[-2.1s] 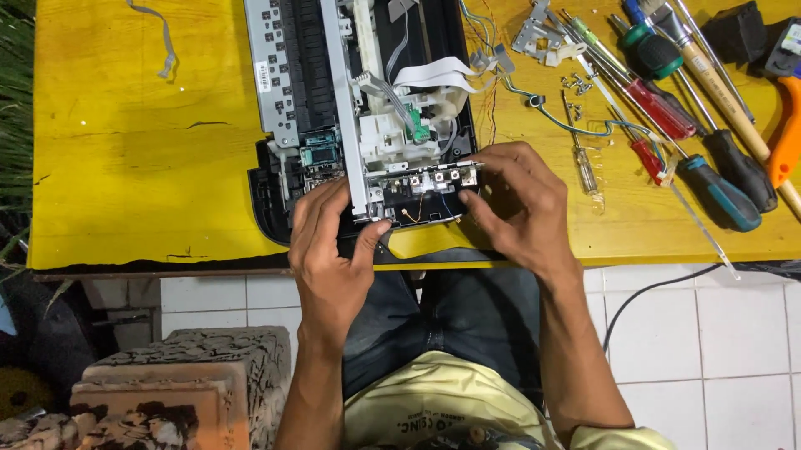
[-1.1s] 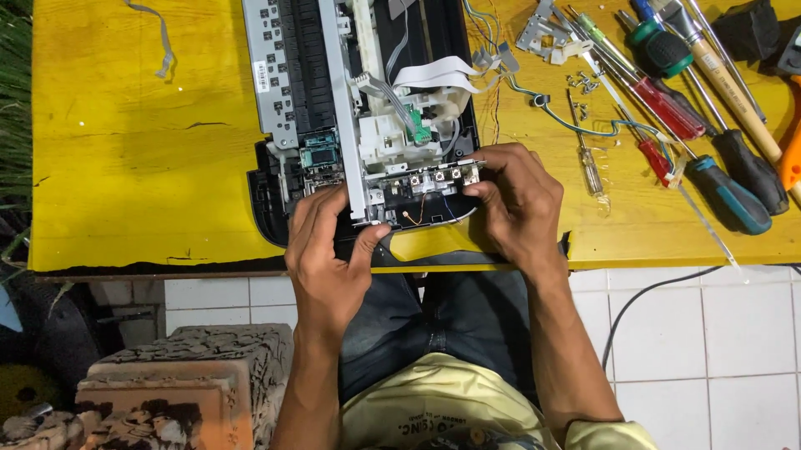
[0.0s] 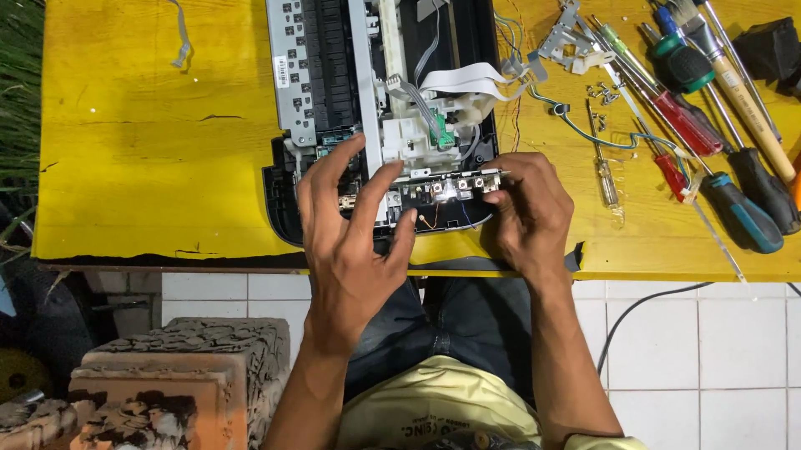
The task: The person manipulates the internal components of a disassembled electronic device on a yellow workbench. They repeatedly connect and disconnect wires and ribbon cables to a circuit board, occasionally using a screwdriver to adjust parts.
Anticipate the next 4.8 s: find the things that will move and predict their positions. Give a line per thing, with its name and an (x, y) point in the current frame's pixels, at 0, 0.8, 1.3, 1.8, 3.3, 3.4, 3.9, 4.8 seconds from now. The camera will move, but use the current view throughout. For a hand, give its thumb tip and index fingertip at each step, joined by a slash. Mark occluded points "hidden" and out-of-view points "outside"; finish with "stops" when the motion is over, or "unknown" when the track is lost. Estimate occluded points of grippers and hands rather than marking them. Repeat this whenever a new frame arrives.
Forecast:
disassembled printer chassis: (382, 110) (386, 104) (383, 97) (378, 99) (322, 80) (324, 81) (332, 67) (267, 44)
blue and white wire harness with ferrite ring: (559, 110) (559, 110) (559, 110) (559, 110) (559, 110) (559, 110) (518, 113) (362, 158)
left hand: (406, 201)/(401, 168) (423, 177)/(403, 175) (412, 210)/(365, 164) (410, 212)/(373, 168) (267, 235)/(247, 201) (268, 235)/(247, 200) (260, 226)/(258, 219) (114, 158)/(131, 176)
right hand: (486, 180)/(489, 168) (453, 201)/(465, 167) (407, 192)/(396, 173) (405, 196)/(396, 174) outside outside (511, 97)/(519, 64) (389, 181)/(382, 159)

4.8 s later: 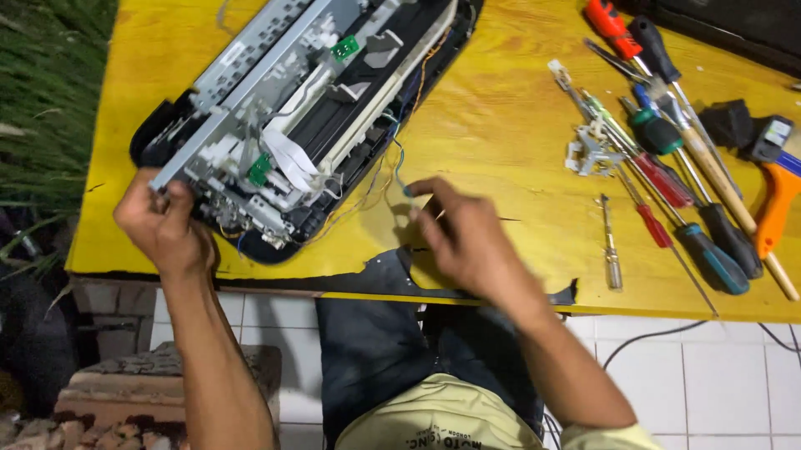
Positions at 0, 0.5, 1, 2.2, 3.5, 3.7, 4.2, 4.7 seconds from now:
disassembled printer chassis: (313, 94) (295, 98) (296, 97) (430, 157) (421, 126) (440, 119) (407, 129) (389, 133)
blue and white wire harness with ferrite ring: (408, 194) (340, 288) stops
left hand: (177, 182)/(182, 198) (148, 168)/(140, 162) (139, 157)/(138, 160) (281, 46)/(277, 45) (234, 172)/(232, 154) (220, 226)/(205, 204) (297, 255)/(295, 248) (302, 255)/(292, 249)
right hand: (416, 213)/(409, 194) (486, 34)/(493, 17) (455, 17)/(459, 12) (530, 319)/(566, 284) (594, 113)/(602, 82) (602, 112)/(608, 86) (450, 259)/(454, 246) (355, 280)/(335, 257)

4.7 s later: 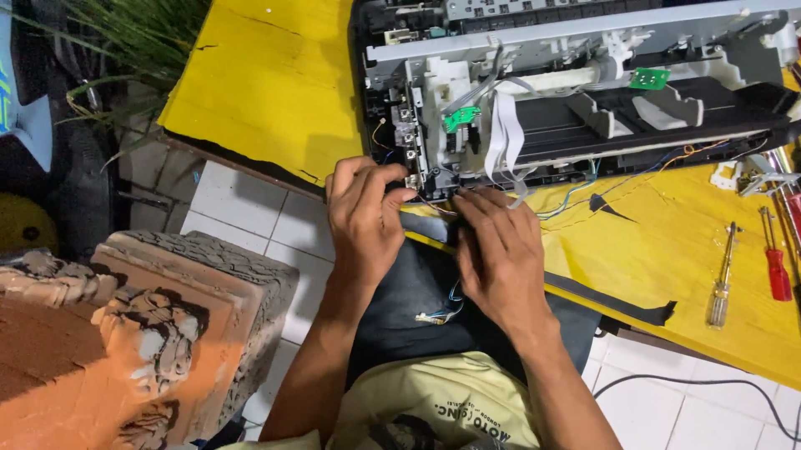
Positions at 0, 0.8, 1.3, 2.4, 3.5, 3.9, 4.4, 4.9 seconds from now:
disassembled printer chassis: (576, 77) (586, 88) (581, 84) (584, 81) (544, 84) (517, 87) (549, 78) (574, 79)
left hand: (415, 186)/(406, 176) (408, 185)/(402, 172) (413, 185)/(409, 170) (403, 188)/(400, 166) (407, 169)/(394, 155) (397, 155)/(398, 161) (396, 153)/(392, 152) (382, 155)/(385, 162)
right hand: (464, 230)/(454, 199) (465, 235)/(451, 217) (466, 231)/(451, 215) (464, 236)/(448, 214) (447, 237)/(444, 213) (443, 232)/(439, 214) (449, 232)/(443, 212) (461, 234)/(452, 208)

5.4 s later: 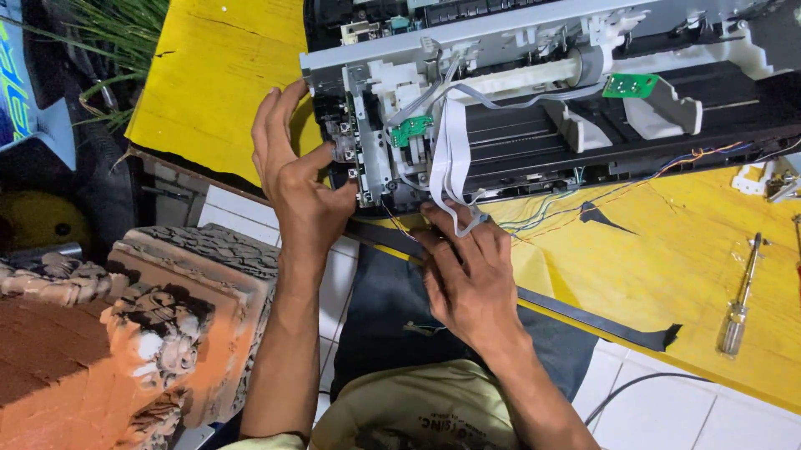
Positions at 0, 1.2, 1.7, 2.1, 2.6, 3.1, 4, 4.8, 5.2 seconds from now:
disassembled printer chassis: (551, 75) (549, 79) (559, 79) (553, 85) (508, 95) (553, 91) (540, 91) (540, 92) (534, 87)
clear-handled screwdriver: (742, 300) (742, 300) (742, 300) (742, 300) (739, 314) (787, 330) (411, 237) (414, 237) (408, 229)
left hand: (342, 180)/(346, 174) (356, 170)/(359, 141) (360, 160)/(357, 156) (352, 173)/(333, 179) (351, 175)/(336, 176) (355, 182)/(353, 153) (354, 187)/(327, 190) (351, 189)/(321, 193) (345, 179)/(342, 150)
right hand: (426, 257)/(415, 229) (423, 247)/(414, 230) (390, 285)/(389, 234) (383, 275)/(393, 211) (729, 345)/(736, 345) (760, 352)/(734, 360) (413, 254)/(416, 227) (423, 254)/(423, 226) (417, 252)/(416, 226)

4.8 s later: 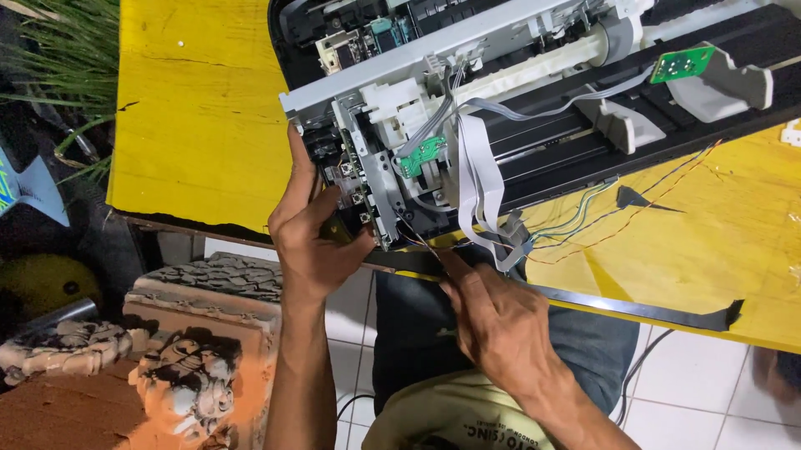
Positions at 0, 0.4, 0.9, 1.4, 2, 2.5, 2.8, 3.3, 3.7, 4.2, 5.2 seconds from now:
disassembled printer chassis: (551, 75) (543, 70) (557, 65) (564, 59) stops
clear-handled screwdriver: (433, 254) (428, 250) (431, 259) (452, 300) (528, 318) outside outside outside outside outside outside
flat white plastic cover piece: hidden hidden hidden (344, 196) (331, 269) (717, 372) outside outside outside hidden hidden
left hand: (357, 218)/(326, 230) (348, 208)/(341, 181) (355, 217)/(343, 186) (350, 225)/(330, 204) (337, 305)/(319, 279) outside/(768, 383) outside outside outside outside outside
right hand: (450, 277)/(445, 249) (442, 277)/(437, 251) (449, 287)/(446, 259) (476, 320)/(477, 296) (542, 333)/(545, 309) (746, 381)/(745, 364) outside outside outside outside outside

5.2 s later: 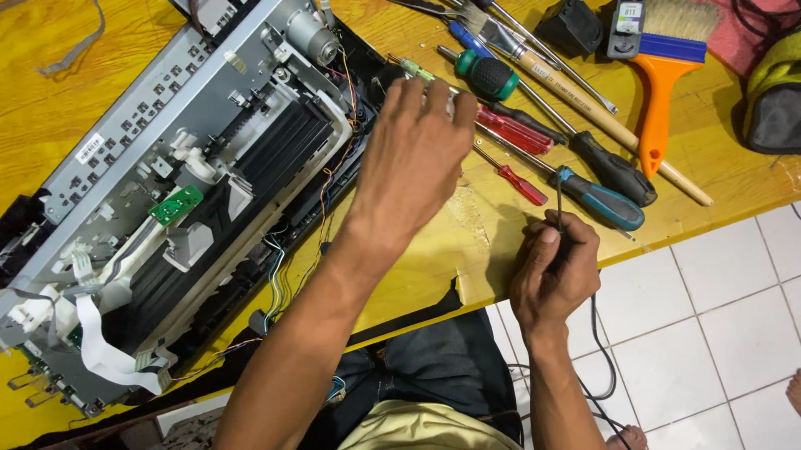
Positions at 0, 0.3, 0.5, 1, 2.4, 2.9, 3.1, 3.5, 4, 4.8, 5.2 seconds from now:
disassembled printer chassis: (182, 206) (182, 206) (182, 206) (182, 206) (196, 199) (187, 187) (174, 194) (213, 181) (186, 193) (202, 203) (203, 193)
clear-handled screwdriver: (559, 212) (558, 213) (558, 211) (555, 215) hidden hidden hidden hidden hidden (309, 391) (315, 389)
gray metal bracket: hidden hidden hidden (436, 119) (397, 123) stops
left hand: (440, 139)/(460, 94) (424, 115)/(453, 78) (431, 109)/(461, 95) (405, 185)/(448, 148) outside/(65, 436) outside/(127, 436) outside/(139, 425) (194, 410)/(87, 419) (228, 374)/(77, 378) (210, 384)/(77, 392) (220, 379)/(89, 385)
right hand: (554, 231)/(557, 217) (550, 233)/(555, 218) (550, 234)/(555, 219) (547, 234)/(553, 220) outside outside unknown

